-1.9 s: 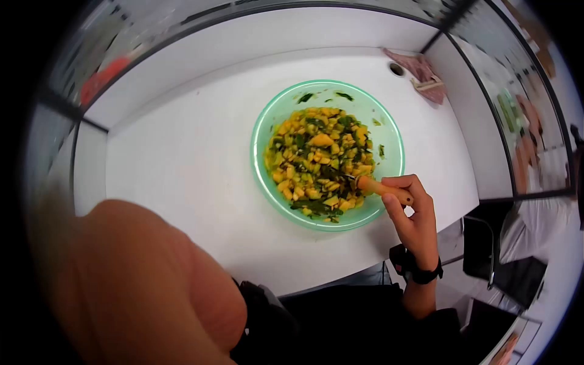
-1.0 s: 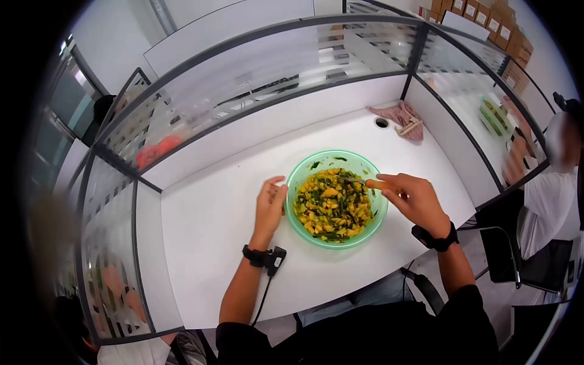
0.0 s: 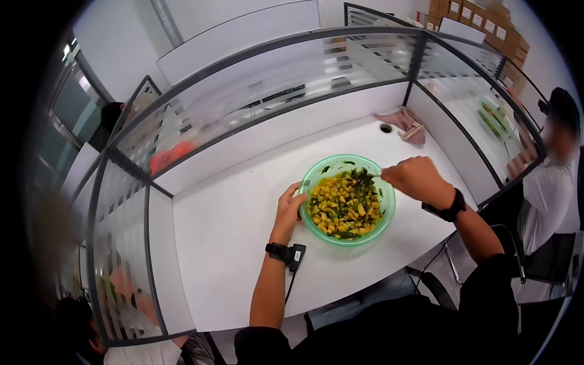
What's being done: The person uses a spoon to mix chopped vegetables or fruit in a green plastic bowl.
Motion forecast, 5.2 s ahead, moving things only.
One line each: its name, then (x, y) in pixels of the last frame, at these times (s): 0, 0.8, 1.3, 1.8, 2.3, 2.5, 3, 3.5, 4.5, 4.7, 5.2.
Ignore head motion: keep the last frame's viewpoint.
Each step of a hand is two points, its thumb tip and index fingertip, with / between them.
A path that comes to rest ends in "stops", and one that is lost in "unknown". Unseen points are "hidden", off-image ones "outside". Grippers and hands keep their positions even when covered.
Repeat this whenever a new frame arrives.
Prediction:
wooden-handled knife: (381, 175) (378, 198) (367, 196) (366, 196) (360, 194) (351, 217) (362, 211) (368, 200) (384, 198) (373, 215) (378, 214)
right hand: (388, 180)/(386, 177) (387, 201)/(385, 197) (377, 198)/(374, 193) (375, 198)/(372, 194) (366, 196)/(364, 192) (360, 217)/(357, 213) (373, 211)/(371, 208) (375, 201)/(374, 199) (392, 199)/(390, 196) (382, 215)/(379, 213) (386, 212)/(383, 209)

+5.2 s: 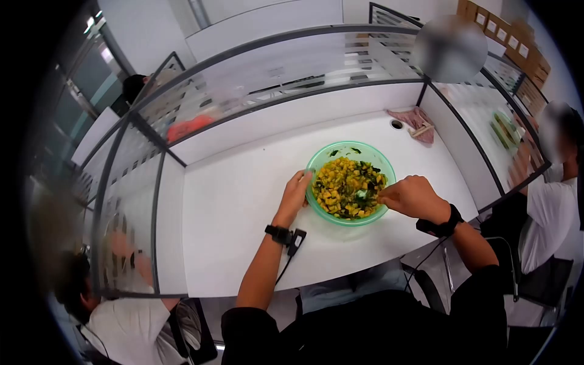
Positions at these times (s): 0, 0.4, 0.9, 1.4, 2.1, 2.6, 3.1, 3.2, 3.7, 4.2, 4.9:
green plastic bowl of chopped vegetables: (350, 183) (350, 186) (357, 203) (359, 205) (355, 210) (358, 212) (358, 204) (358, 198) (355, 203) (352, 206) (354, 215)
wooden-handled knife: (380, 198) (377, 193) (384, 204) (386, 211) (391, 219) (396, 214) (386, 209) (378, 206) (373, 208) (383, 211) (380, 216)
left hand: (310, 173)/(313, 170) (331, 206)/(324, 202) (334, 224)/(323, 212) (338, 228)/(325, 216) (337, 230)/(323, 216) (341, 234)/(326, 221) (339, 227)/(325, 215) (338, 229)/(323, 216) (335, 229)/(321, 217) (343, 235)/(322, 221) (345, 245)/(322, 228)
right hand: (388, 196)/(385, 193) (387, 194)/(384, 193) (389, 207)/(387, 202) (390, 212)/(387, 209) (397, 216)/(395, 213) (399, 213)/(398, 209) (391, 210)/(389, 205) (388, 211)/(386, 205) (384, 211)/(381, 206) (388, 210)/(390, 204) (383, 222)/(385, 214)

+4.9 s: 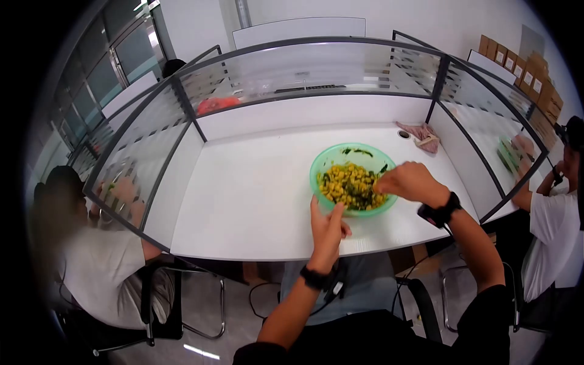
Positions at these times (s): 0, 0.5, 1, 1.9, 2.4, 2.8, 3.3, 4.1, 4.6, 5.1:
wooden-handled knife: (378, 187) (380, 188) (379, 184) (384, 193) (389, 182) (379, 180) (379, 146) (379, 150) (377, 146) (380, 154)
left hand: (340, 206)/(321, 192) (343, 209)/(323, 196) (346, 204)/(326, 194) (345, 208)/(328, 197) (330, 196)/(320, 189) (331, 200)/(316, 191) (339, 205)/(319, 192) stops
right hand: (380, 191)/(383, 187) (383, 192)/(385, 188) (385, 184)/(386, 183) (390, 194)/(396, 189) (399, 181)/(394, 173) (391, 172)/(390, 170) (394, 146)/(391, 143) (390, 152)/(389, 147) (392, 149)/(389, 145) (392, 156)/(390, 154)

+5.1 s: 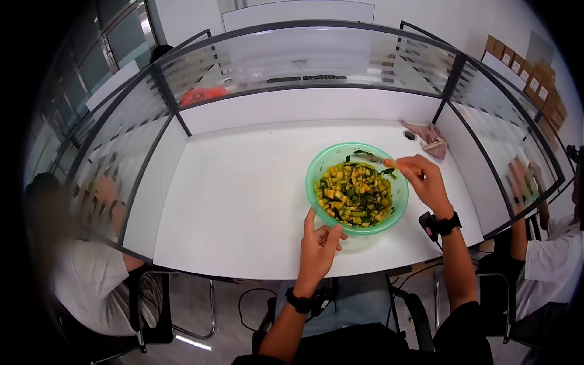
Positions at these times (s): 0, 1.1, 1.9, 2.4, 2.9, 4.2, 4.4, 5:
wooden-handled knife: (387, 162) (400, 178) (401, 193) (387, 204) (400, 197) (388, 203) (392, 213) (388, 197)
left hand: (340, 223)/(317, 205) (339, 223)/(317, 207) (339, 223)/(325, 220) (353, 215)/(340, 216) (354, 219)/(342, 219) (355, 231)/(346, 229) (354, 233)/(345, 230) (358, 223)/(350, 218)
right hand: (401, 167)/(399, 163) (410, 181)/(408, 173) (409, 195)/(412, 191) (398, 202)/(396, 198) (404, 200)/(402, 196) (402, 204)/(398, 201) (402, 210)/(401, 205) (401, 199)/(400, 197)

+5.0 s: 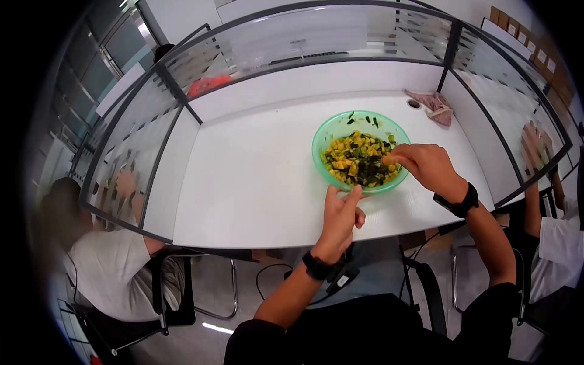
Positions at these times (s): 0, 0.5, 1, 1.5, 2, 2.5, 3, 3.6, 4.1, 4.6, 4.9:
wooden-handled knife: (387, 160) (384, 159) (404, 143) (385, 135) (393, 133) (406, 144) (407, 131) (397, 142) (401, 128) (403, 135) (408, 137)
left hand: (358, 186)/(352, 183) (361, 191)/(354, 189) (354, 191)/(349, 187) (339, 185)/(336, 179) (341, 196)/(335, 179) (345, 197)/(334, 179) (348, 198)/(336, 179) unknown
right hand: (399, 161)/(399, 160) (395, 163)/(397, 162) (416, 138)/(414, 135) (398, 127)/(399, 130) (406, 129)/(406, 129) (417, 126)/(419, 132) (418, 121)/(417, 123) (409, 129)/(405, 133) (410, 126)/(409, 125) (411, 128)/(413, 132) (415, 126)/(415, 131)

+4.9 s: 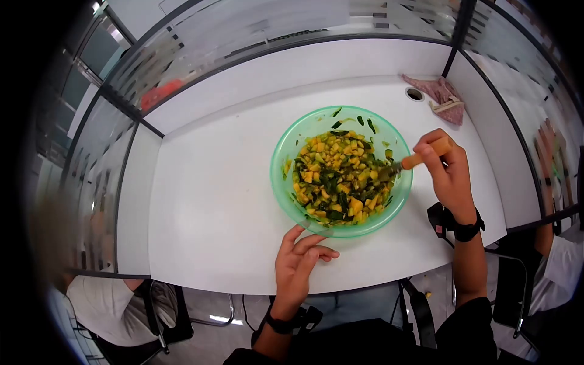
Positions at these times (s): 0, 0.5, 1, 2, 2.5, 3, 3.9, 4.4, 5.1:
wooden-handled knife: (408, 162) (409, 141) (375, 179) (383, 157) (373, 170) (373, 180) (335, 209) (396, 192) (388, 154)
left hand: (313, 248)/(303, 220) (260, 189)/(263, 172) (272, 173)/(280, 159) (277, 176)/(280, 160) (277, 178)/(281, 160) (277, 177)/(281, 159) (275, 179)/(282, 157) stops
right hand: (420, 146)/(419, 152) (414, 141)/(414, 146) (393, 173)/(394, 167) (393, 164)/(397, 154) (388, 178)/(390, 164) (386, 187)/(386, 169) (356, 226)/(343, 206) (400, 190)/(406, 182) (391, 162)/(394, 151)

